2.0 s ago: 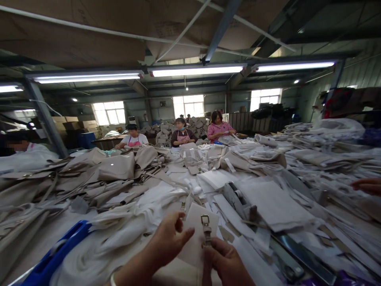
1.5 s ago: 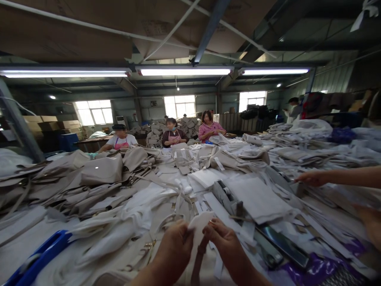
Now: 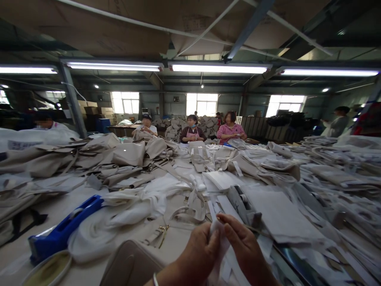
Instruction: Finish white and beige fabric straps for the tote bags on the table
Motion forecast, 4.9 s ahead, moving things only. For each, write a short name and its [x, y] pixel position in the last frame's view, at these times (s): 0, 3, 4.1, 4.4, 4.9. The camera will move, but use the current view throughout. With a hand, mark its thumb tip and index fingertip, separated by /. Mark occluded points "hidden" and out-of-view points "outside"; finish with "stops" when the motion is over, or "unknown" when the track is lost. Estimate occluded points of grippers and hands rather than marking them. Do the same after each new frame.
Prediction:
white foam wrapping sheet: [217, 242] [217, 236] [222, 233] [221, 230] [224, 222]
beige strap with gold buckle: hidden hidden [224, 231] [222, 236] [218, 244]
left hand: [223, 228]/[224, 240] [224, 237]/[221, 255] [227, 233]/[224, 249] [226, 231]/[228, 238] [231, 228]/[230, 224]
right hand: [223, 223]/[216, 217] [222, 225]/[222, 236] [238, 221]/[228, 221] [229, 232]/[224, 219] [235, 227]/[226, 213]

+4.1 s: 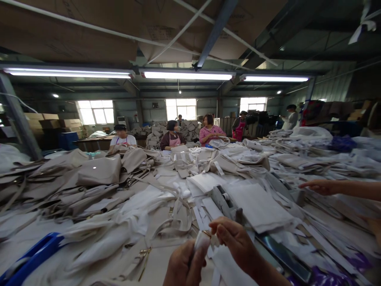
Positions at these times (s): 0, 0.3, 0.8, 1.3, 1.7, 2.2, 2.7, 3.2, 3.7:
white foam wrapping sheet: [201, 245] [200, 242] [201, 233] [196, 233] [197, 228] [196, 223] [199, 228] [206, 237] [201, 244]
beige strap with gold buckle: [203, 242] [201, 248] [198, 259] [194, 271] hidden hidden hidden [207, 262] hidden
left hand: [205, 244]/[205, 263] [204, 242]/[208, 248] [208, 237]/[209, 233] [201, 223]/[200, 233] [201, 223]/[202, 233] [200, 220]/[202, 228] [203, 228]/[204, 226] [211, 239]/[212, 229] [205, 231]/[207, 241]
right hand: [216, 227]/[208, 229] [208, 241]/[202, 229] [212, 235]/[202, 223] outside/[188, 248] [184, 284]/[186, 255] [175, 267]/[175, 258] unknown

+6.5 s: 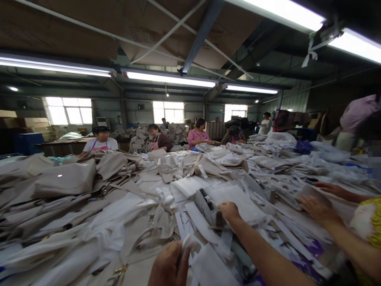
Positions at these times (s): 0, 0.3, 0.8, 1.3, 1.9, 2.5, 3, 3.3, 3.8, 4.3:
white foam wrapping sheet: [188, 245] [188, 247] [191, 247] [193, 248] [192, 246] [186, 249] [177, 248] [175, 253] [183, 251] [184, 271]
piece of clear tape: hidden [215, 228] [199, 232] hidden hidden hidden hidden hidden hidden hidden
left hand: [189, 248]/[190, 255] [188, 248]/[190, 253] [188, 250]/[190, 256] [185, 256]/[190, 259] [185, 255]/[189, 250] [186, 249]/[188, 256] [182, 239]/[187, 252] [178, 238]/[184, 256] [183, 245]/[192, 255] [179, 282]/outside
right hand: [217, 203]/[218, 206] [218, 215]/[221, 223] [199, 225]/[202, 237] [191, 244]/[198, 260] [191, 251]/[192, 266] [186, 243]/[191, 241] [180, 238]/[185, 253] [181, 239]/[182, 250] [185, 241]/[185, 249] [192, 244]/[194, 257]

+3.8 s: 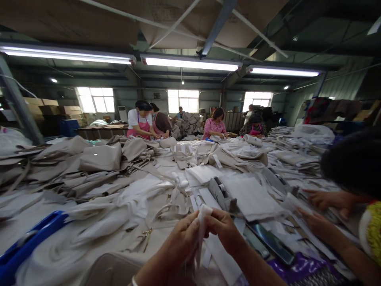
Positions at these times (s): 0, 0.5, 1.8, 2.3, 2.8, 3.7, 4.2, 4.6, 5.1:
white foam wrapping sheet: [202, 224] [202, 240] [203, 227] hidden hidden [206, 225] [206, 225] [204, 225] [202, 226]
piece of clear tape: hidden hidden hidden hidden [228, 212] [201, 234] hidden hidden hidden
left hand: [203, 219]/[210, 228] [198, 247]/[199, 255] [200, 243]/[194, 259] unknown
right hand: [205, 216]/[203, 223] [209, 220]/[210, 232] [219, 212]/[217, 212] [227, 189]/[229, 190] [231, 201]/[234, 206] [200, 231]/[204, 246] [200, 238]/[199, 248] [201, 238]/[205, 239] [199, 235]/[199, 243]

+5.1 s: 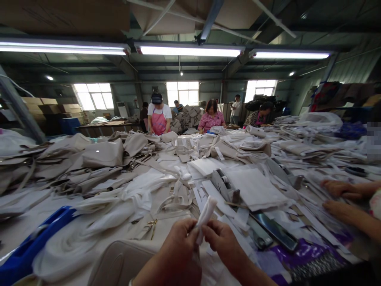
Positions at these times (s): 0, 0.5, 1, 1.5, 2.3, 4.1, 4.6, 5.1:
white foam wrapping sheet: [205, 217] [201, 217] [200, 216] [198, 222] hidden hidden hidden hidden
beige handbag: [134, 265] [134, 265] [134, 265] [121, 280] [107, 268] hidden hidden hidden
white foam wrapping sheet: hidden hidden hidden hidden hidden hidden [98, 193] [133, 204]
left hand: [202, 228]/[204, 238] [202, 220]/[202, 236] [198, 222]/[200, 239] [159, 222]/[159, 226] [140, 234]/[146, 229] outside outside unknown
right hand: [202, 225]/[203, 233] [202, 225]/[205, 236] [201, 227]/[203, 242] [196, 227]/[201, 239] [165, 222]/[169, 227] [126, 192]/[123, 195] [106, 187]/[108, 189] [132, 191]/[135, 191]

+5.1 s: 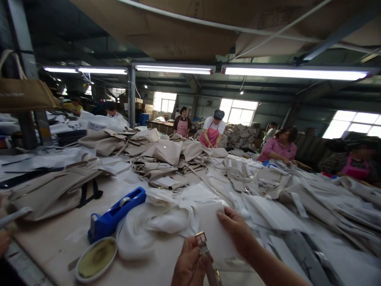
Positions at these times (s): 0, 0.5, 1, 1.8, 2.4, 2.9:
white foam wrapping sheet: [215, 230] [226, 264] [225, 264] [239, 271] [236, 269] [232, 264]
beige strap with gold buckle: hidden [229, 283] [229, 283] [239, 283] outside hidden
right hand: [217, 213]/[214, 212] [231, 251]/[221, 246] [235, 254]/[222, 248] [232, 249]/[228, 256] [237, 259]/[241, 275] [231, 251]/[235, 268]

